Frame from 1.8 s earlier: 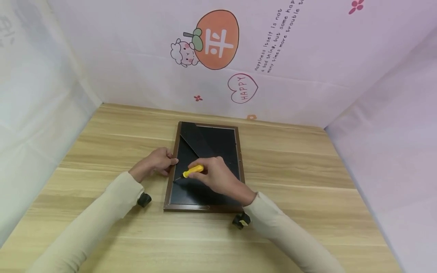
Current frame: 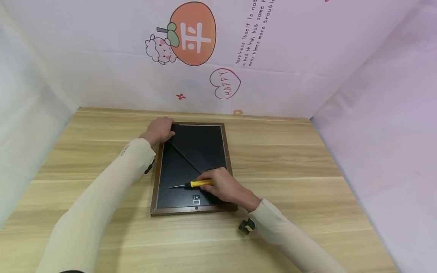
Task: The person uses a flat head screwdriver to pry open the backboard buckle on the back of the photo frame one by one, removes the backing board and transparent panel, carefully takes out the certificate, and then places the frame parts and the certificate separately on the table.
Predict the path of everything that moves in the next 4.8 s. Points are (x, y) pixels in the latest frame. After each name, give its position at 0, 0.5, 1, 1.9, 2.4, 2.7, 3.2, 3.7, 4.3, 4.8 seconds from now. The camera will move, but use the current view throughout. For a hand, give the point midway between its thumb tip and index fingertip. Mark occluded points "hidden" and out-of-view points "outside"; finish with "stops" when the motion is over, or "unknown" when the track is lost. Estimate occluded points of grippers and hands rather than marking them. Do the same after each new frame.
yellow-handled flat head screwdriver: (193, 184) (193, 185) (194, 186) (194, 185) (195, 185) (195, 184) (196, 183) (199, 183) (201, 183) (202, 182)
left hand: (177, 127) (177, 126) (178, 126) (176, 127) (166, 130) (163, 133) (157, 138) (154, 145) (152, 151) (151, 158)
right hand: (203, 185) (204, 186) (204, 186) (205, 186) (205, 185) (206, 184) (207, 184) (209, 183) (211, 183) (212, 181)

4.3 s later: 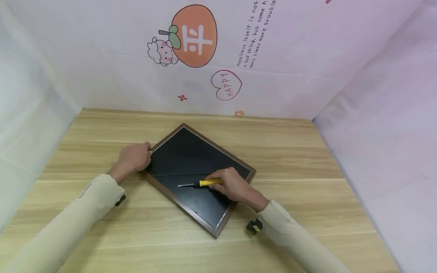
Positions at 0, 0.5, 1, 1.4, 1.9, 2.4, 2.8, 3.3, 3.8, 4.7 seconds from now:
yellow-handled flat head screwdriver: (201, 184) (203, 183) (202, 182) (201, 180) (200, 177) (200, 177) (201, 177) (200, 178) (201, 178) (188, 174)
left hand: (154, 152) (152, 159) (150, 167) (147, 171) (146, 174) (147, 176) (146, 169) (160, 145) (158, 146) (157, 156)
right hand: (212, 184) (213, 182) (212, 181) (211, 180) (211, 177) (211, 177) (211, 177) (210, 178) (212, 179) (199, 173)

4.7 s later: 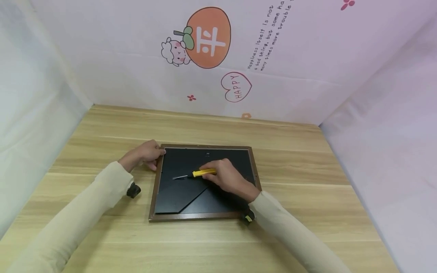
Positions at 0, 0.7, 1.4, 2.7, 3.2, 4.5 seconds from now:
right hand: (206, 173) (202, 171) (199, 171) stops

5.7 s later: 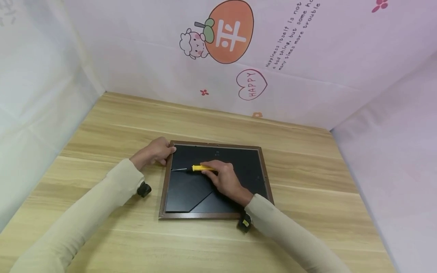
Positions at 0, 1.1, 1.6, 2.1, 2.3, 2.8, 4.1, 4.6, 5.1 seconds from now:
yellow-handled flat head screwdriver: (195, 168) (195, 170) (193, 170) (190, 169) (191, 171) (188, 168) (167, 160) (185, 166) (203, 171)
right hand: (206, 168) (205, 171) (203, 171) (198, 169) (200, 172) (195, 167) (171, 162) (190, 167) (213, 174)

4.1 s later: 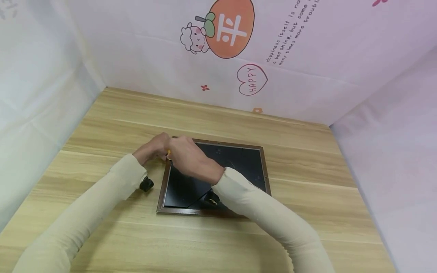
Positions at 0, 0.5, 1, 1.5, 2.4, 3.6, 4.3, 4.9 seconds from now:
brown wooden photo frame with black backing: (216, 177) (215, 176) (215, 177) (215, 177) (218, 174) (212, 168) (210, 165) (209, 164)
yellow-handled flat head screwdriver: (169, 153) (186, 160) (204, 165) (213, 168) (220, 166) (220, 164) stops
left hand: (172, 150) (177, 148) (183, 141) (197, 140) (189, 141) (176, 150) (171, 161) (173, 158)
right hand: (173, 156) (191, 161) (214, 168) (224, 171) (230, 170) (230, 168) stops

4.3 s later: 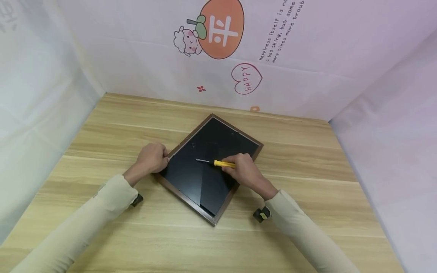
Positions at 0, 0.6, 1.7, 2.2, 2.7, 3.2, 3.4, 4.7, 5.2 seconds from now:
yellow-handled flat head screwdriver: (216, 163) (215, 163) (215, 164) (216, 164) (213, 164) (211, 165) (211, 165) (201, 175) (200, 176)
left hand: (170, 162) (171, 159) (187, 141) (184, 145) (183, 149) (182, 150) (182, 150) (181, 152) (183, 154)
right hand: (226, 165) (226, 166) (226, 168) (226, 167) (223, 166) (222, 167) (221, 167) (212, 176) (211, 176)

